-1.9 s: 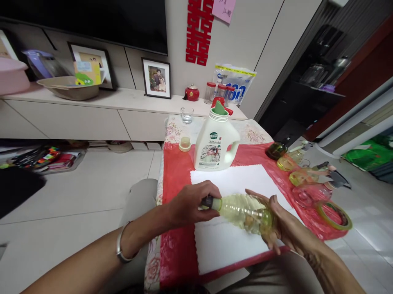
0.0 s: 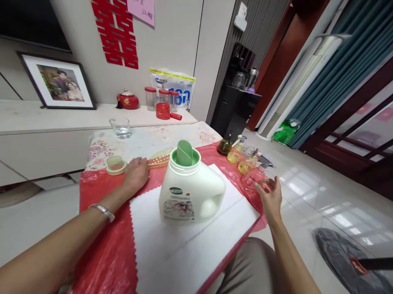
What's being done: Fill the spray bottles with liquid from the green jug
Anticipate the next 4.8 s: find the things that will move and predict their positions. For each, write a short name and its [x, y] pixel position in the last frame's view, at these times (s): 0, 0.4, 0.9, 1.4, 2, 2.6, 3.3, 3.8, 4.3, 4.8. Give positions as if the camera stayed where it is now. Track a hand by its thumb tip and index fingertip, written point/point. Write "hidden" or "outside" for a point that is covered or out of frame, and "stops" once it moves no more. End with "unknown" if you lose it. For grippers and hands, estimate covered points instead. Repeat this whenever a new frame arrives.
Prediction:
clear pink spray bottle: [257, 183] [254, 183] [248, 232] outside outside [241, 227] [220, 153] [203, 142] [187, 129] [209, 147]
gray and peach spray head: [265, 163] [264, 162] [276, 192] [160, 261] [129, 245] outside [78, 224] [84, 226] [81, 229] [78, 231]
left hand: [148, 166]/[149, 161] [145, 171]/[148, 161] [166, 244]/[184, 225] outside/[190, 245] [147, 275]/[166, 230] [45, 190]/[37, 175] [106, 225]/[124, 210] [112, 226]/[125, 210] [113, 227]/[125, 213] [111, 225]/[118, 214]

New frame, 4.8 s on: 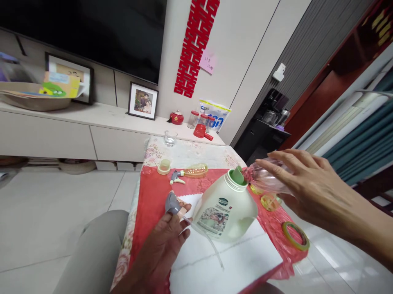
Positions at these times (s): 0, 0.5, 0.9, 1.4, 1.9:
clear pink spray bottle: [268, 176] [246, 263] [234, 260] [210, 255] [207, 274]
gray and peach spray head: [174, 205] [151, 197] [161, 203] [176, 216] [177, 218]
left hand: [181, 210]/[181, 204] [159, 201]/[161, 195] [172, 209]/[171, 203] [187, 227]/[190, 220] [184, 234]/[190, 226]
right hand: [282, 180]/[259, 162] [249, 283]/[247, 232] [234, 278]/[233, 233] [212, 279]/[217, 235] [221, 261]/[217, 232]

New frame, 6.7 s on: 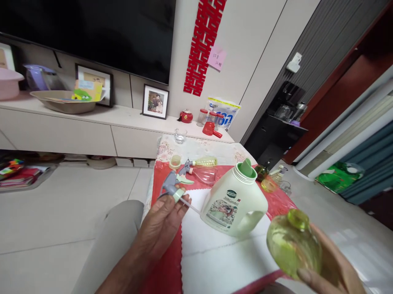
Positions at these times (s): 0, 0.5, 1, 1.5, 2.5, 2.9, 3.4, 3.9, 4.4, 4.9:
round yellow spray bottle: [294, 244] [280, 178] [270, 165] [269, 155] [272, 229] [241, 242] [223, 244] [223, 256] [222, 245] [218, 247]
gray and pale green spray head: [173, 186] [181, 200] [182, 201] [183, 202] [167, 195] [170, 197] [190, 212] [190, 211] [188, 208] [183, 208]
left hand: [176, 193]/[174, 198] [183, 208]/[185, 204] [186, 210]/[187, 206] [186, 211]/[189, 208] [173, 200]/[168, 203] [175, 200]/[170, 204] [197, 222]/[199, 214] [198, 227]/[199, 218] [194, 221]/[195, 212] [190, 221]/[190, 212]
right hand: [299, 254]/[301, 211] [277, 186]/[277, 158] [279, 167]/[258, 156] [275, 163]/[253, 158] [272, 241]/[267, 201] [245, 255]/[237, 222] [225, 260]/[223, 223] [225, 262]/[229, 223] [226, 268]/[246, 227] [235, 254]/[243, 221]

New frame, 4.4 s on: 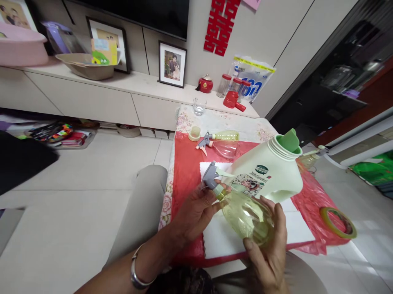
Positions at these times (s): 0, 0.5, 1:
round yellow spray bottle: [247, 216] [241, 217] [237, 215]
gray and pale green spray head: [211, 177] [207, 177] [203, 177]
left hand: [218, 191]/[219, 183] [214, 189]/[213, 182] [211, 189]/[209, 181]
right hand: [249, 236]/[276, 205] [259, 226]/[268, 198] [248, 225]/[254, 197]

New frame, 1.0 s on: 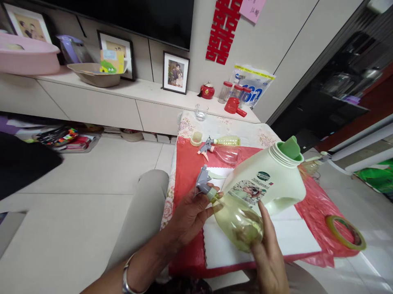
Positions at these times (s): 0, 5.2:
round yellow spray bottle: [238, 221] [229, 160]
gray and pale green spray head: [204, 182] [210, 151]
ribbed yellow spray bottle: [310, 167] [250, 274]
gray and pale green spray head: [324, 156] [261, 218]
left hand: [212, 195]/[211, 186] [270, 260]/[264, 225]
right hand: [250, 233]/[256, 204] [239, 235]/[229, 223]

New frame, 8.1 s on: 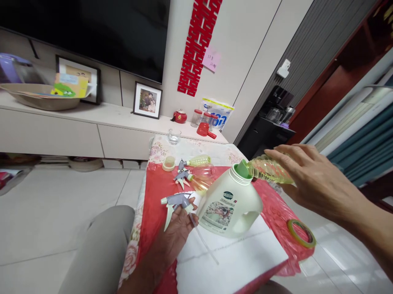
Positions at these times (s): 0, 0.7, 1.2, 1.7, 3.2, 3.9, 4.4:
ribbed yellow spray bottle: [271, 170] [265, 161] [264, 155] [293, 184] [238, 259] [231, 259] [222, 255]
gray and pale green spray head: [176, 202] [176, 203] [177, 202] [167, 199] [155, 201] [169, 207] [184, 217]
left hand: [187, 210]/[189, 201] [188, 210]/[190, 201] [187, 210]/[190, 201] [181, 202]/[177, 202] [171, 203]/[169, 205] [184, 213]/[184, 206] [196, 227]/[199, 219]
right hand: [283, 174]/[266, 154] [279, 159]/[258, 152] [273, 157]/[256, 148] [289, 200]/[289, 167] [243, 277]/[243, 239] [237, 280]/[235, 241] [226, 274]/[229, 235]

